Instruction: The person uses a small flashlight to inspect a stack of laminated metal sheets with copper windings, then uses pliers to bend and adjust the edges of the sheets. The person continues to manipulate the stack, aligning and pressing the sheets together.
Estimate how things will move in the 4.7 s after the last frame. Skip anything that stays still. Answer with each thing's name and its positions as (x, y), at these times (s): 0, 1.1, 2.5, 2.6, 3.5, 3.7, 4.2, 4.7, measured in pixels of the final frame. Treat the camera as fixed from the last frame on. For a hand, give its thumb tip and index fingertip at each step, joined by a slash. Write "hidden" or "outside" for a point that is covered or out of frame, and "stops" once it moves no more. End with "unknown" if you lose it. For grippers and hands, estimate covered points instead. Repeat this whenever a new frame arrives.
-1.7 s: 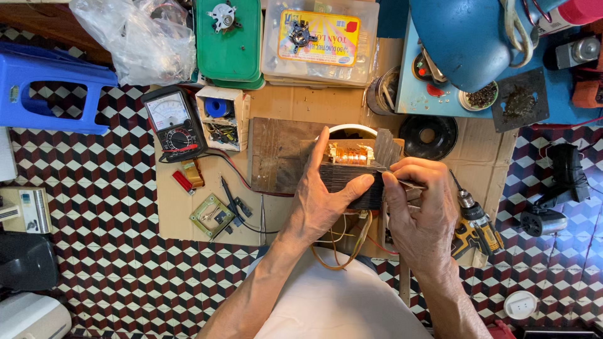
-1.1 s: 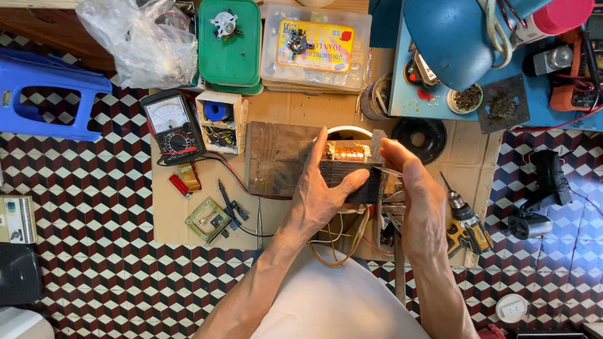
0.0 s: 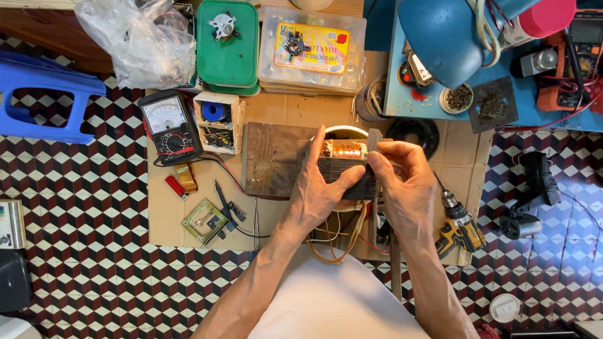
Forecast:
thin dark metal lamination strip: hidden (382, 152) (387, 149) (395, 146) (414, 177) (415, 175) (417, 171) (417, 169)
left hand: (360, 175)/(320, 130) (362, 170)/(324, 125) (351, 162)/(316, 121) (345, 159)/(317, 121) (360, 172)/(320, 129) (361, 168)/(320, 127) stops
right hand: (372, 157)/(382, 147) (390, 155)/(393, 156) (410, 125)/(410, 125) (417, 134)/(420, 132) (409, 182)/(412, 170) (409, 180)/(414, 169) (412, 175)/(417, 166) (413, 171)/(417, 163)

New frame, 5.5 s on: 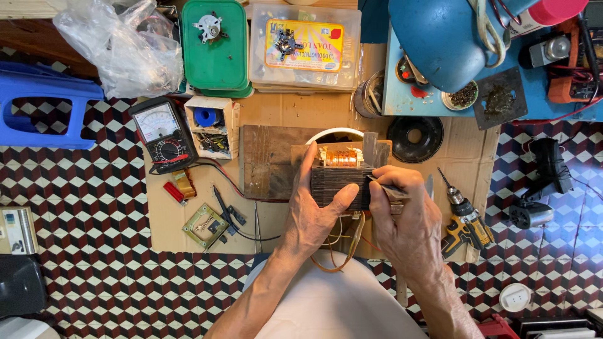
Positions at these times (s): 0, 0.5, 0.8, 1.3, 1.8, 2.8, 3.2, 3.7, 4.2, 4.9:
thin dark metal lamination strip: hidden hidden hidden hidden hidden hidden (385, 162) (423, 160) (402, 177) (390, 189)
left hand: (353, 190)/(312, 143) (353, 193)/(312, 145) (381, 193)/(330, 128) (405, 189)/(363, 127) (397, 180)/(363, 130) (390, 178)/(354, 124) (353, 163)/(325, 124) (367, 205)/(318, 151) (356, 185)/(320, 142) (340, 209)/(323, 174)
right hand: (372, 188)/(388, 175) (369, 210)/(384, 177) (366, 211)/(388, 179) (366, 209)/(395, 175) (367, 202)/(388, 167) (380, 182)/(389, 183) (395, 183)/(396, 184) (416, 186)/(418, 173) (406, 215)/(413, 200) (393, 232)/(405, 220)

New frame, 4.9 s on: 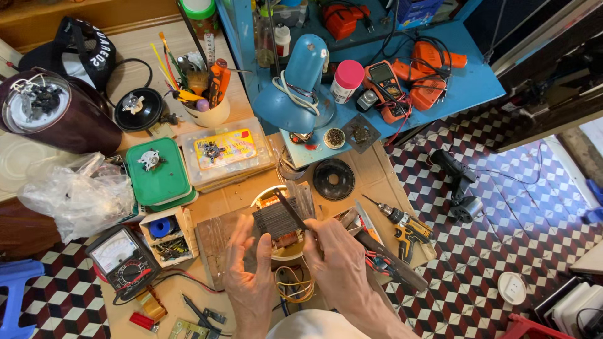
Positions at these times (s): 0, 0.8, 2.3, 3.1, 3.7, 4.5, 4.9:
black and orange flashlight: (301, 137) (298, 139) (341, 238) (338, 238) (333, 242) stops
thin dark metal lamination strip: (291, 211) (217, 321) (263, 232) (269, 228) stops
left hand: (267, 240)/(248, 224) (215, 327)/(223, 309) (269, 238)/(267, 229) (275, 235)/(272, 227) stops
right hand: (309, 239)/(310, 226) (292, 153)/(303, 126) (321, 251)/(345, 210) (321, 252)/(340, 211) (318, 255)/(336, 216) stops

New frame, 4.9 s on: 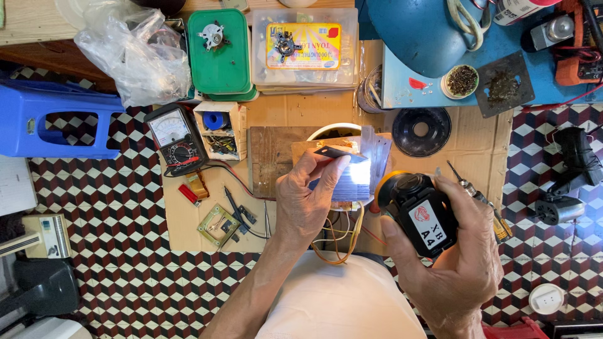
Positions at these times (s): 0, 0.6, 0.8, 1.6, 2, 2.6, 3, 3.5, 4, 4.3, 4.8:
black and orange flashlight: (417, 211) (412, 218) (408, 218) (416, 216) (419, 216) (421, 218) (424, 218) (438, 222) (457, 225) stops
left hand: (341, 165)/(343, 157) (339, 166)/(342, 158) (343, 165)/(342, 157) (345, 169)/(342, 161) (346, 171)/(344, 163) (352, 178)/(352, 164) (351, 180)/(357, 167) (355, 181)/(367, 161) (377, 163)/(376, 158) (378, 160)/(372, 146) (375, 155)/(363, 136)
right hand: (388, 218)/(443, 183) (384, 220)/(439, 189) (381, 222)/(431, 192) (390, 221)/(439, 194) (393, 220)/(445, 195) (394, 221)/(448, 196) (396, 224)/(449, 194) (408, 226)/(468, 199) (425, 227)/(487, 198) stops

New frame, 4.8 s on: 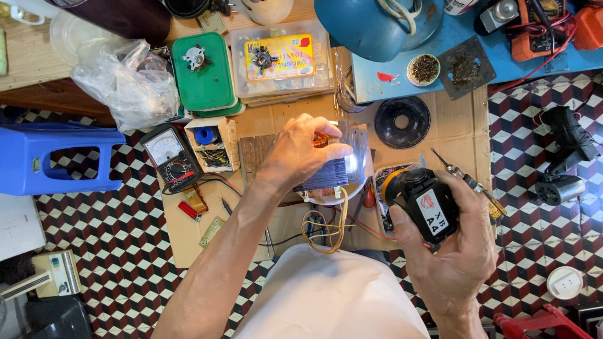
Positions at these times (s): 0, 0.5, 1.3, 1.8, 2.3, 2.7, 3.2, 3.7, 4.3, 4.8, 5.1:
black and orange flashlight: (421, 202) (425, 192) (422, 192) (430, 152) (401, 188) (393, 190) (388, 198) (384, 200) (386, 202) (391, 204) (394, 207)
thin dark metal lamination strip: hidden hidden hidden (345, 114) (293, 155) (303, 148) (311, 149) (316, 150) (317, 151) (312, 156) hidden
left hand: (348, 152)/(337, 138) (335, 119)/(332, 112) (347, 123)/(342, 122) (330, 89)/(330, 89) (273, 144)/(264, 126) (304, 156)/(306, 145) (316, 158)/(311, 151) (318, 160)/(314, 147) (319, 160)/(317, 146) (326, 174)/(327, 160) (327, 165)/(325, 152)
right hand: (396, 210)/(440, 178) (399, 201)/(445, 168) (403, 204)/(447, 168) (410, 162)/(452, 131) (373, 195)/(418, 155) (369, 201)/(415, 162) (367, 207)/(412, 171) (362, 208)/(404, 171) (365, 213)/(409, 174) (369, 214)/(414, 176) (371, 215)/(417, 182)

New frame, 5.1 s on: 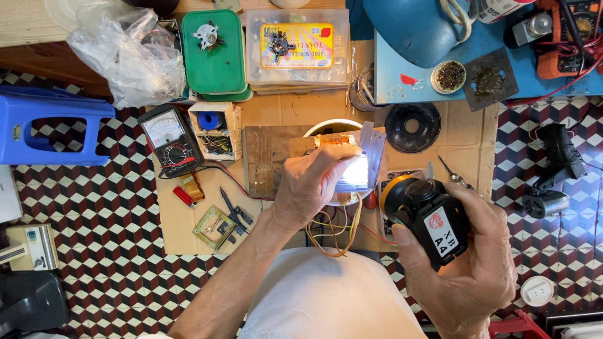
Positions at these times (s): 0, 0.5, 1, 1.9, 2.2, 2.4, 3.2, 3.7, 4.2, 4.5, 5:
black and orange flashlight: (427, 217) (433, 221) (445, 224) (452, 219) (455, 215) (456, 215) (460, 215) (464, 229) (429, 217) (424, 212) (419, 208)
thin dark metal lamination strip: hidden hidden hidden hidden hidden hidden hidden (387, 105) (318, 132) (329, 139) (336, 146)
left hand: (349, 163)/(350, 150) (356, 174)/(363, 161) (355, 170)/(365, 154) (370, 147)/(368, 126) (364, 147)/(355, 116) (363, 145)/(351, 124) (359, 125)/(361, 111) (367, 80)/(368, 74) (321, 141)/(316, 124) (330, 151)/(324, 142) (338, 155)/(334, 144)
right hand: (400, 223)/(457, 192) (403, 229)/(462, 194) (416, 234)/(473, 198) (423, 227)/(477, 194) (425, 221)/(478, 191) (428, 222)/(480, 192) (433, 225)/(483, 196) (441, 239)/(502, 208) (400, 227)/(462, 196) (397, 220)/(457, 188) (392, 217)/(449, 187)

